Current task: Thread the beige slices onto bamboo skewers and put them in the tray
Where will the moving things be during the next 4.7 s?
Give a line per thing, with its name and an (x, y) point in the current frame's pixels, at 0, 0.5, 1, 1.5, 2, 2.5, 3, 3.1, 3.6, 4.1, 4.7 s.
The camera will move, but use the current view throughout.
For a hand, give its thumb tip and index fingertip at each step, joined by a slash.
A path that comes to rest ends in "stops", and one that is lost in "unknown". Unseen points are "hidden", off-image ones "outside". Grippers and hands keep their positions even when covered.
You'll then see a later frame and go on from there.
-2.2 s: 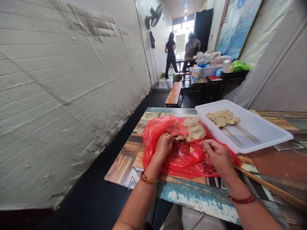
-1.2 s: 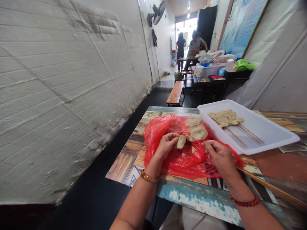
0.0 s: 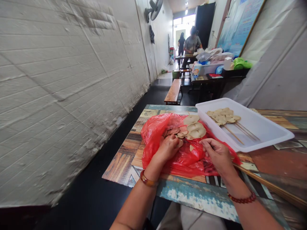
bamboo skewer loaded with beige slices: (196, 130) (196, 131) (190, 135) (189, 135) (192, 135) (183, 145) stops
small beige slice: hidden (178, 136) (173, 136) (172, 134) (170, 131) stops
left hand: (180, 146)/(179, 147) (177, 138)/(177, 135) (175, 135)/(172, 136) (174, 135)/(171, 134) (171, 131)/(168, 131) (165, 129)/(166, 128) stops
right hand: (203, 142)/(200, 144) (202, 142)/(200, 145) (198, 145)/(196, 147) (196, 146)/(195, 148) (200, 147)/(199, 148) (194, 153)/(195, 159) stops

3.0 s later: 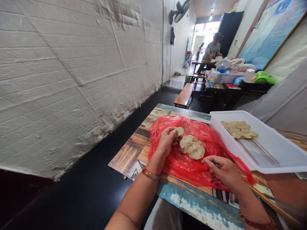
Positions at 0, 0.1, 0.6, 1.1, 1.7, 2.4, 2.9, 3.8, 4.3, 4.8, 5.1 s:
left hand: (178, 131)/(178, 129) (178, 132)/(178, 129) (179, 131)/(178, 128) (180, 131)/(179, 130) (179, 132)/(178, 129) (181, 133)/(179, 132) (180, 132)/(179, 133) (181, 135)/(181, 136) (180, 134)/(181, 134) (180, 134)/(180, 136) (180, 132)/(180, 132)

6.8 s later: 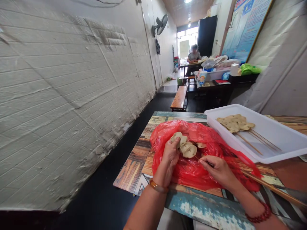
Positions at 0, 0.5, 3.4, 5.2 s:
left hand: (181, 138)/(182, 138) (177, 137)/(181, 136) (178, 136)/(184, 137) (196, 192)/(195, 182)

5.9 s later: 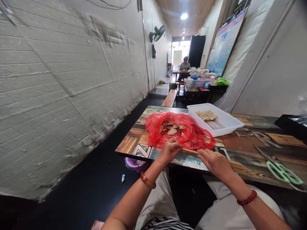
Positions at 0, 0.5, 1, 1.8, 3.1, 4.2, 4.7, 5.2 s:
bundle of bamboo skewers: (204, 154) (208, 150) (206, 150) (200, 150) (203, 145) (203, 151) (235, 157) (234, 156)
left hand: (182, 149)/(182, 149) (186, 147)/(186, 150) (194, 147)/(193, 151) (183, 146)/(183, 147) (178, 134)/(178, 132) (182, 143)/(181, 146) (165, 136)/(163, 140) (174, 141)/(173, 146)
right hand: (199, 156)/(198, 153) (205, 152)/(205, 153) (210, 152)/(213, 155) (197, 151)/(200, 152) (200, 146)/(196, 139) (200, 150)/(195, 143) (224, 151)/(220, 146) (203, 148)/(199, 141)

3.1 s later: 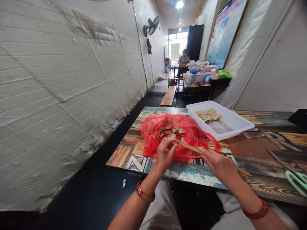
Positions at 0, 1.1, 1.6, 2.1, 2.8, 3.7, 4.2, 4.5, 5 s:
bundle of bamboo skewers: (206, 155) (206, 161) (245, 164) stops
single bamboo skewer: hidden hidden (181, 154) (187, 155) (184, 138) (185, 139) (186, 137) (188, 139) (191, 145)
oval beige slice: (171, 137) (171, 137) (171, 137) (171, 137) (171, 137) (173, 136) (174, 131) (176, 134) (178, 136)
left hand: (176, 144)/(176, 142) (181, 155)/(180, 159) (161, 147)/(159, 152) (172, 153)/(171, 158) (168, 137)/(168, 137) (169, 136)/(171, 135) (173, 133)/(172, 132) (176, 133)/(175, 134) (175, 132)/(176, 135)
right hand: (203, 156)/(198, 148) (203, 161)/(198, 153) (232, 161)/(227, 153) (208, 161)/(202, 152) (182, 136)/(181, 140) (182, 134)/(181, 138) (183, 133)/(181, 135) (182, 134)/(180, 133) (181, 135)/(181, 138)

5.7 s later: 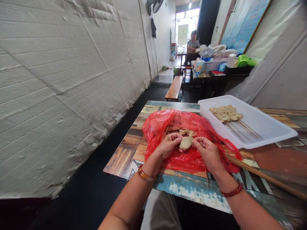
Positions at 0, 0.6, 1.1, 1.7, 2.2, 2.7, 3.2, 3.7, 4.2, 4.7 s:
single bamboo skewer: (204, 156) (207, 164) (205, 153) (204, 157) (194, 152) (190, 150) stops
oval beige slice: (186, 142) (187, 142) (193, 135) stops
left hand: (184, 138)/(183, 141) (186, 138)/(184, 139) (183, 137)/(184, 134) (179, 134)/(180, 133) (180, 135)/(180, 134) (176, 133)/(175, 129) (176, 134)/(176, 130) (177, 135)/(177, 131) stops
right hand: (194, 141)/(193, 142) (188, 145)/(186, 146) (196, 141)/(192, 142) (199, 142)/(193, 134) (189, 149)/(184, 142) (188, 152)/(183, 145) stops

